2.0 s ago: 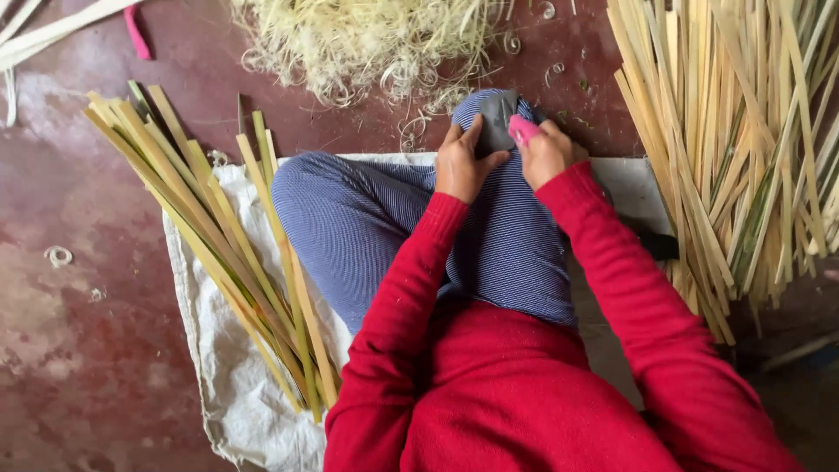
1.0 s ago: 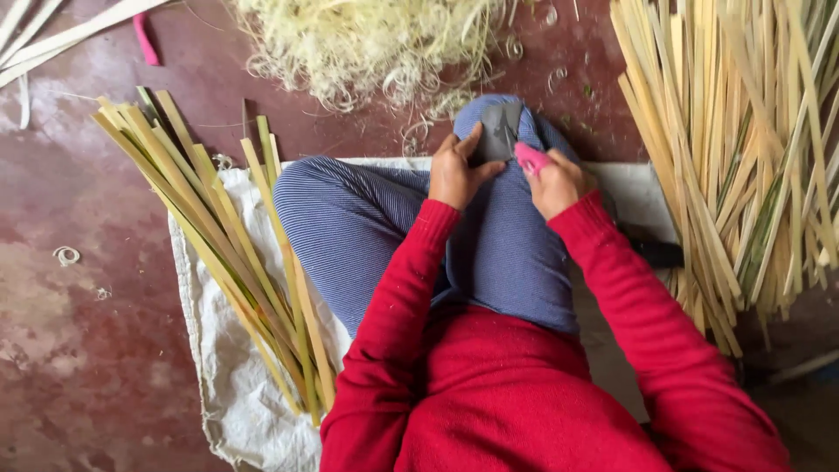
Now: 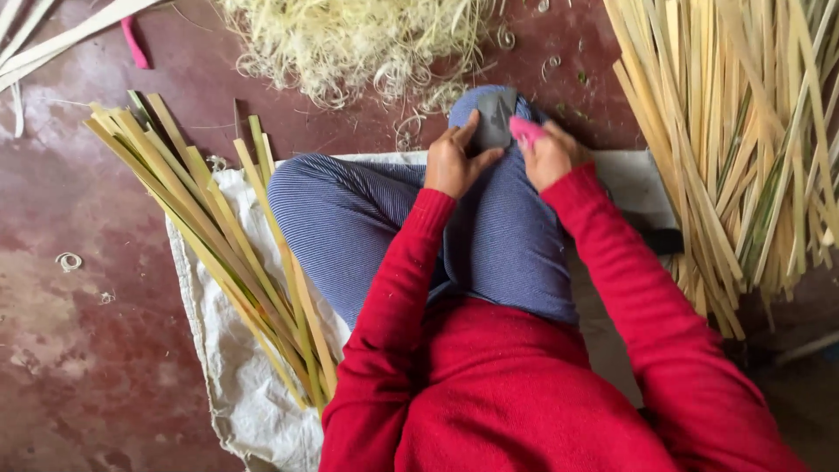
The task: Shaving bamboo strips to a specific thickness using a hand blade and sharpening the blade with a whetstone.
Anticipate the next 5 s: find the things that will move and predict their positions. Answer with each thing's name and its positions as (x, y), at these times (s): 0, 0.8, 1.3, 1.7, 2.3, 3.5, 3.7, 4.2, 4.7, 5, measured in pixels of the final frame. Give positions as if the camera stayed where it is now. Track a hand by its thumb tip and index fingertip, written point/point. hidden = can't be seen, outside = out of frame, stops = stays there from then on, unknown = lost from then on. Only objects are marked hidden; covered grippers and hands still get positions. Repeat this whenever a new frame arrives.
flat gray whetstone: (492, 117) (492, 119) (496, 120) (495, 112) (488, 113) (454, 132) (440, 132) (423, 124) (436, 124) (408, 59)
small knife with dark handle: (516, 131) (516, 144) (518, 128) (517, 126) (587, 105) (492, 141) (488, 142) (454, 140) (461, 149) (441, 77)
left hand: (503, 153)/(478, 112) (501, 154)/(477, 110) (505, 155)/(480, 113) (503, 147)/(479, 105) (479, 136)/(464, 107) (421, 102)/(459, 92) (412, 112)/(435, 80) (399, 119)/(422, 107) (412, 110)/(435, 106) (380, 49)/(395, 31)
right hand: (514, 147)/(527, 156) (513, 155)/(528, 163) (514, 144)/(524, 146) (513, 143)/(524, 141) (572, 108)/(562, 122) (501, 139)/(485, 133) (493, 155)/(486, 132) (463, 157)/(467, 151) (482, 155)/(464, 134) (443, 95)/(453, 80)

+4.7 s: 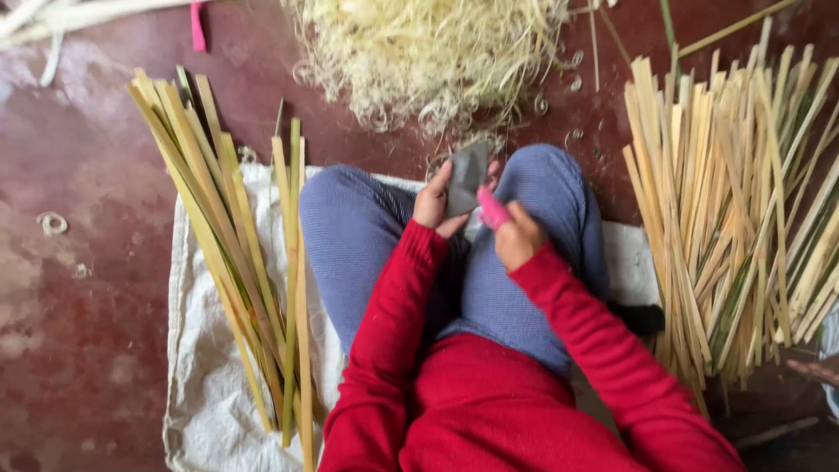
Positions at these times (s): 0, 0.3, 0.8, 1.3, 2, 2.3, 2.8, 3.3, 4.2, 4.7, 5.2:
flat gray whetstone: (465, 178) (463, 119) (457, 90) (454, 98) (445, 93) (448, 110) (460, 115) (448, 110) (450, 118) (457, 123) (459, 124)
small knife with dark handle: (485, 205) (486, 140) (478, 123) (478, 118) (464, 134) (468, 151) (476, 144) (505, 173) (471, 148) (473, 138) (486, 132)
left hand: (448, 161)/(467, 163) (443, 104)/(458, 93) (398, 71)/(457, 49) (390, 80)/(463, 54) (401, 79)/(459, 53) (410, 96)/(464, 75) (423, 100)/(474, 78) (408, 102)/(458, 70) (416, 108)/(462, 79) (423, 116)/(466, 84) (425, 117)/(468, 87)
right hand: (502, 214)/(491, 192) (484, 155)/(495, 146) (484, 138)/(483, 126) (474, 139)/(473, 130) (479, 152)/(475, 128) (478, 167)/(477, 144) (485, 161)/(483, 133) (498, 169)/(498, 146) (483, 156)/(478, 137) (479, 150)/(475, 131) (490, 151)/(487, 134)

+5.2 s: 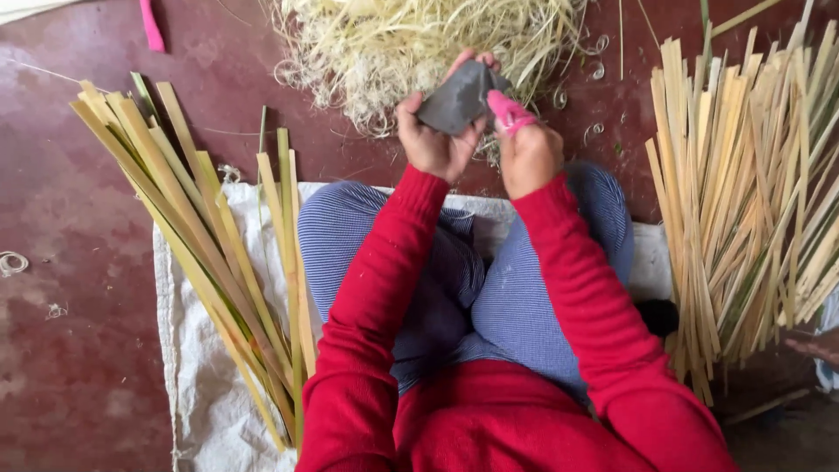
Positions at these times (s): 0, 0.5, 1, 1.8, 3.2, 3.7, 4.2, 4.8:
small knife with dark handle: (494, 108) (487, 112) (477, 118) (464, 138) (460, 146) (479, 125) (485, 118) (502, 138)
left hand: (419, 89)/(470, 46) (417, 95)/(460, 47) (420, 103)/(451, 46) (418, 105)/(447, 49) (424, 107)/(458, 49) (427, 109)/(462, 53) (428, 105)/(463, 49) (420, 99)/(459, 41)
right hand: (499, 131)/(495, 109) (490, 131)/(487, 118) (483, 138)/(476, 113) (472, 157)/(466, 132) (471, 163)/(469, 132) (479, 150)/(477, 120) (484, 136)/(482, 109) (504, 149)/(503, 124)

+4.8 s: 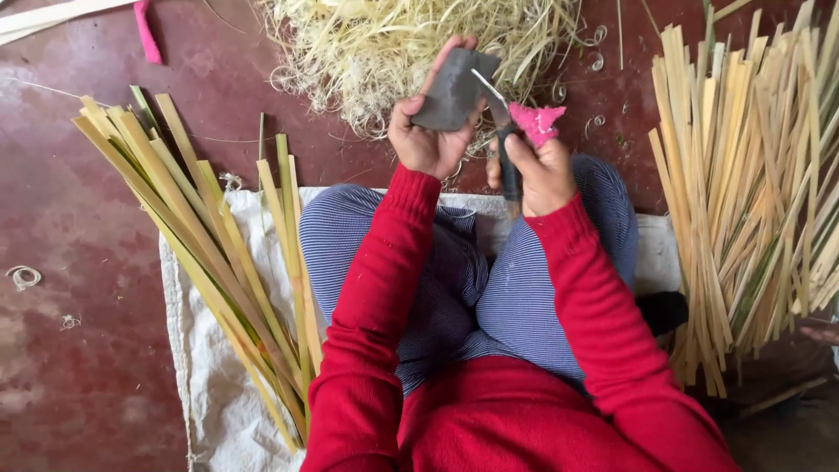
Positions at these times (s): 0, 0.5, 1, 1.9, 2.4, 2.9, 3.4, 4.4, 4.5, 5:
small knife with dark handle: (505, 132) (493, 118) (475, 125) (468, 134) (489, 119) (494, 122) (495, 130) (473, 138) (472, 138) (474, 125)
left hand: (419, 96)/(458, 34) (430, 98)/(462, 35) (428, 96)/(455, 35) (429, 99)/(455, 40) stops
right hand: (507, 143)/(505, 118) (494, 146)/(494, 118) (478, 150)/(475, 116) (473, 156)/(470, 121) (488, 148)/(486, 105) (493, 154)/(494, 120) (490, 151)/(494, 133) (481, 159)/(477, 140) (481, 163)/(478, 149) (479, 148)/(476, 119)

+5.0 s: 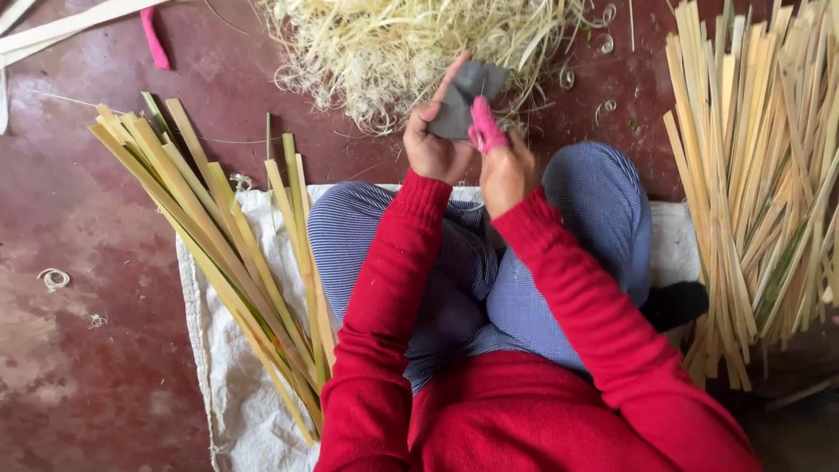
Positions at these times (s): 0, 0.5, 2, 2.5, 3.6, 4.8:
flat gray whetstone: (467, 100) (473, 98) (469, 81) (470, 101) (523, 109) (453, 98)
small knife with dark handle: (481, 123) (489, 116) (541, 111) (488, 134) (530, 134) (516, 131)
left hand: (438, 101)/(465, 48) (444, 101)/(470, 47) (467, 83)/(468, 89) (399, 87)/(476, 42) (484, 94)/(485, 97) (455, 100)/(461, 44)
right hand: (488, 146)/(483, 117) (497, 130)/(488, 115) (533, 142)/(546, 97) (486, 159)/(486, 129) (521, 155)/(532, 139) (513, 156)/(519, 112)

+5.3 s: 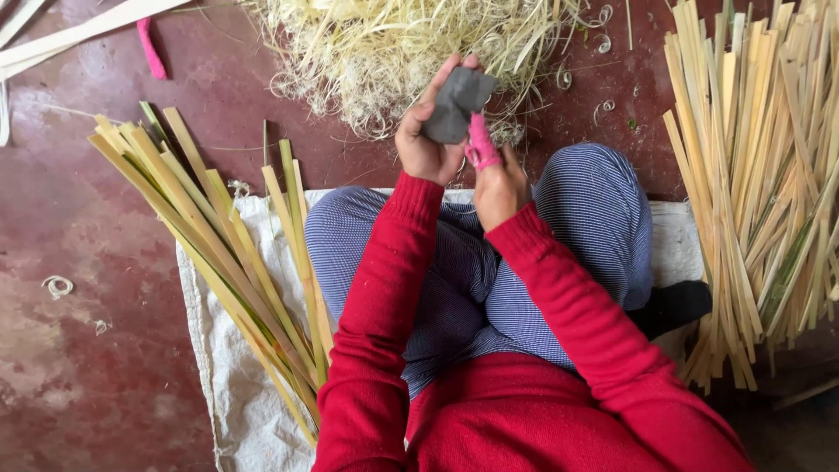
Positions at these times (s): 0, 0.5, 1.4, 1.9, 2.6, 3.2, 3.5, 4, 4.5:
flat gray whetstone: (456, 105) (441, 106) (448, 109) (442, 104) (440, 100) (450, 111) (462, 112) (469, 132) hidden
small knife with dark handle: (476, 135) (466, 142) (474, 134) (467, 142) (484, 137) (496, 123) (515, 136) (510, 132) (493, 154)
left hand: (435, 105)/(458, 52) (419, 108)/(434, 53) (425, 117)/(437, 58) (420, 114)/(432, 55) (415, 111)/(432, 48) (433, 115)/(437, 68) (457, 123)/(466, 100) (462, 111)/(468, 95) (480, 125)/(487, 118)
right hand: (484, 166)/(490, 149) (474, 161)/(472, 147) (477, 161)/(472, 129) (475, 163)/(468, 136) (494, 145)/(479, 128) (510, 128)/(493, 128) (527, 141)/(513, 147) (523, 133)/(516, 157) (503, 156)/(505, 179)

